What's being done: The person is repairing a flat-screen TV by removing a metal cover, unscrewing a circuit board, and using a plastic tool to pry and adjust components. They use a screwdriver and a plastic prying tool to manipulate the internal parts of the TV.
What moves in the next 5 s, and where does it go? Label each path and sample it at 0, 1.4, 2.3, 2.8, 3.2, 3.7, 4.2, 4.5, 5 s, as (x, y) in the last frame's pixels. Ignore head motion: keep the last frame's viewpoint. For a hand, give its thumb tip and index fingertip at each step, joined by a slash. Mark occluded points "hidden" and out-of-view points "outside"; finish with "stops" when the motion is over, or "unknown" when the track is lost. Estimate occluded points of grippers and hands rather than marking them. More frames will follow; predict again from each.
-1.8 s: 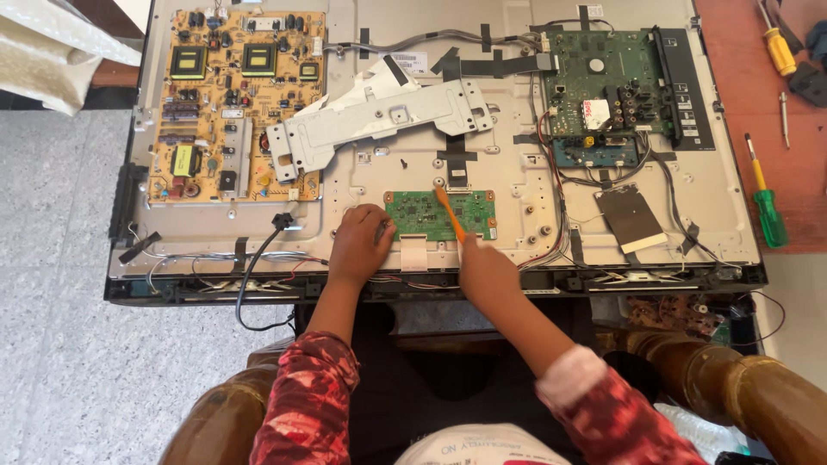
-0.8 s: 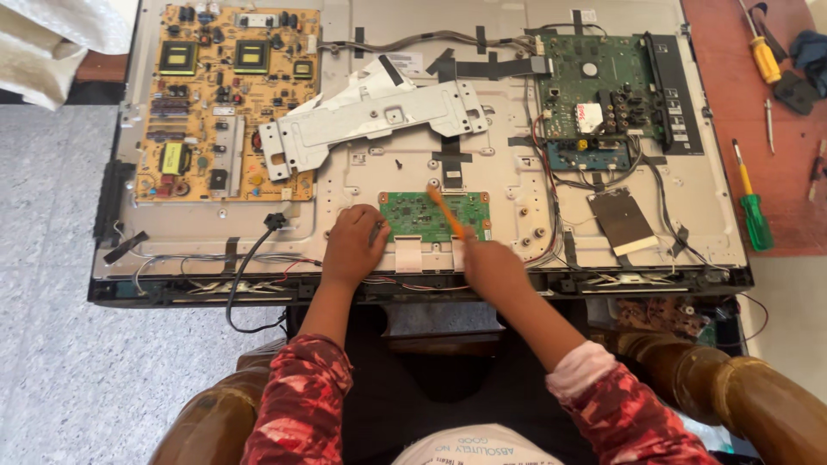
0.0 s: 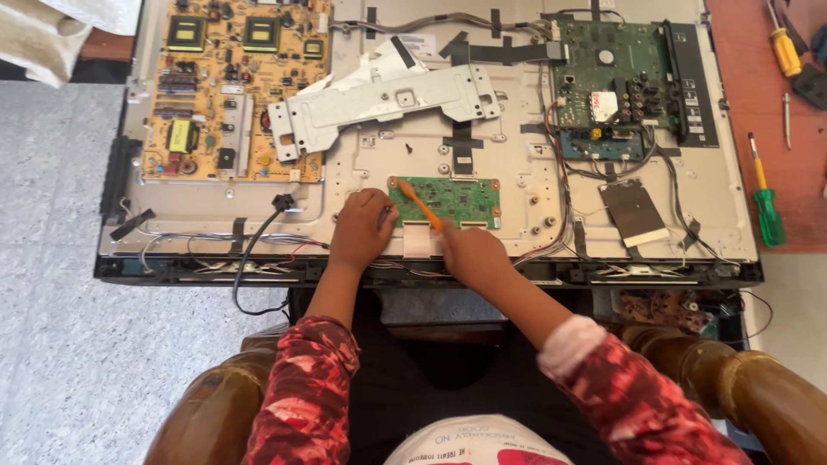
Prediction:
orange toothbrush: (430, 216) (506, 229) (447, 239) (502, 228) (414, 227) (456, 229) (460, 228) (460, 228) (486, 224)
left hand: (396, 215)/(389, 207) (387, 211)/(384, 210) (384, 205)/(382, 203) (387, 208)/(383, 206) (367, 216)/(368, 219) (377, 220)/(387, 216) (379, 221)/(390, 213) stops
right hand: (445, 239)/(447, 223) (515, 258)/(515, 246) (472, 261)/(472, 246) (518, 254)/(516, 234) (433, 248)/(433, 231) (475, 255)/(477, 243) (470, 261)/(472, 243) (474, 260)/(477, 244) (492, 252)/(492, 236)

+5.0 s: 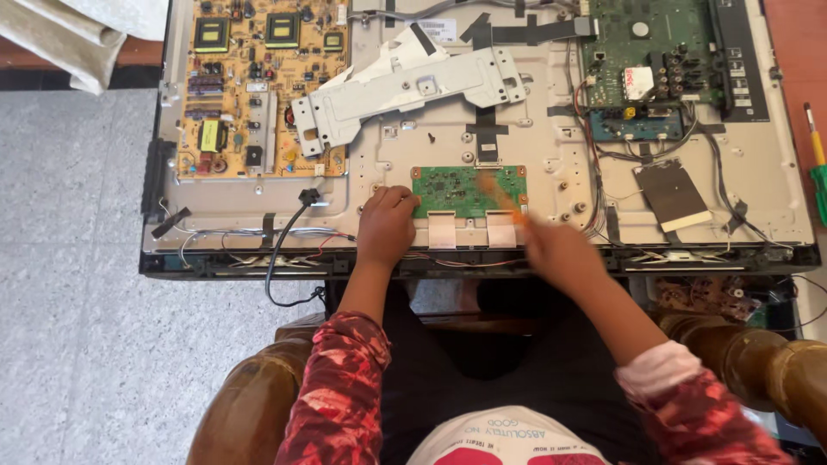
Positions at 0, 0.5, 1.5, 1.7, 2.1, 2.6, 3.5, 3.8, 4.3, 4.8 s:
orange toothbrush: (513, 212) (572, 172) (546, 142) stops
green-handled screwdriver with yellow shaft: (821, 168) (821, 168) (794, 189) (789, 193) (782, 199) (683, 270) (610, 171) (600, 169) (536, 173) (566, 147)
left hand: (409, 208)/(416, 204) (404, 212)/(414, 203) (395, 217)/(405, 207) (395, 216)/(407, 205) (389, 228)/(400, 207) (627, 321)/(630, 259) (422, 253)/(410, 235) (422, 254)/(411, 237) (495, 198)/(490, 156) (572, 142)/(583, 108)
right hand: (519, 240)/(519, 224) (565, 199)/(579, 171) unknown

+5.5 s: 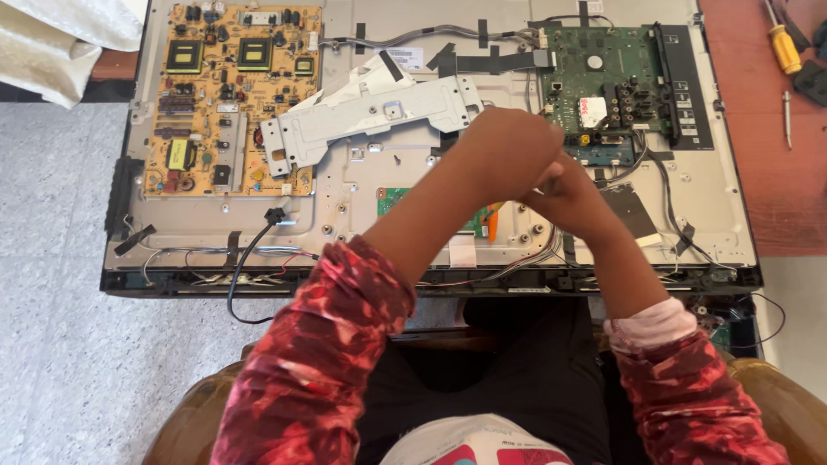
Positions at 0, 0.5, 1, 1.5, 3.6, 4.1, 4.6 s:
green-handled screwdriver with yellow shaft: (532, 183) (515, 179) (535, 176) (502, 178) (784, 195) (768, 181) (768, 181)
left hand: (547, 173)/(540, 154) (527, 164)/(539, 125) (538, 168)/(548, 144) (493, 179)/(509, 160) unknown
right hand: (516, 193)/(520, 165) (519, 175)/(520, 154) (504, 180)/(521, 152) (475, 186)/(496, 167) (763, 274)/(746, 244) (779, 171)/(814, 180) (729, 135)/(737, 138)

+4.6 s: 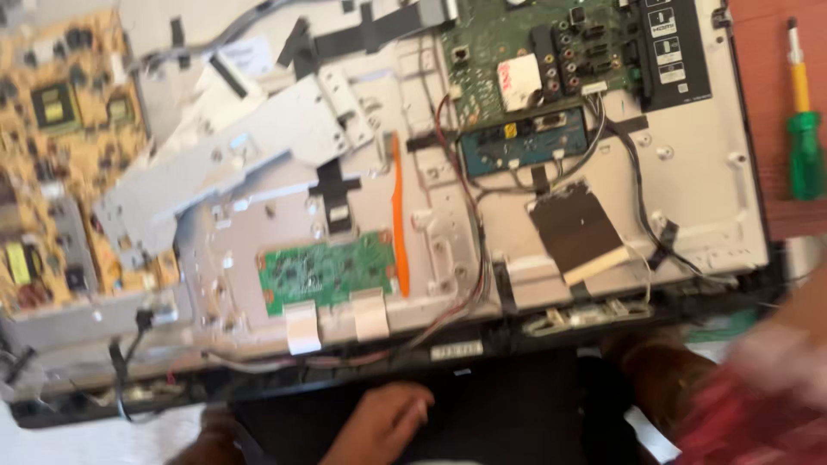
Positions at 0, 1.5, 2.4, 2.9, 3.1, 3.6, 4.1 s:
thin silver precision screwdriver: hidden (497, 231) (495, 237) (474, 224) (478, 222) (489, 213) hidden
left hand: (425, 411)/(428, 393) (399, 281)/(388, 260) (408, 277)/(397, 263) (408, 270)/(398, 266) (410, 265)/(398, 263) (415, 260)/(407, 255) (504, 220)/(510, 199)
right hand: (743, 53)/(757, 51) (461, 242)/(459, 239) (450, 248)/(449, 245) (434, 236)/(434, 238) (441, 238)/(439, 238) (447, 232)/(448, 234) (460, 229)/(453, 204)

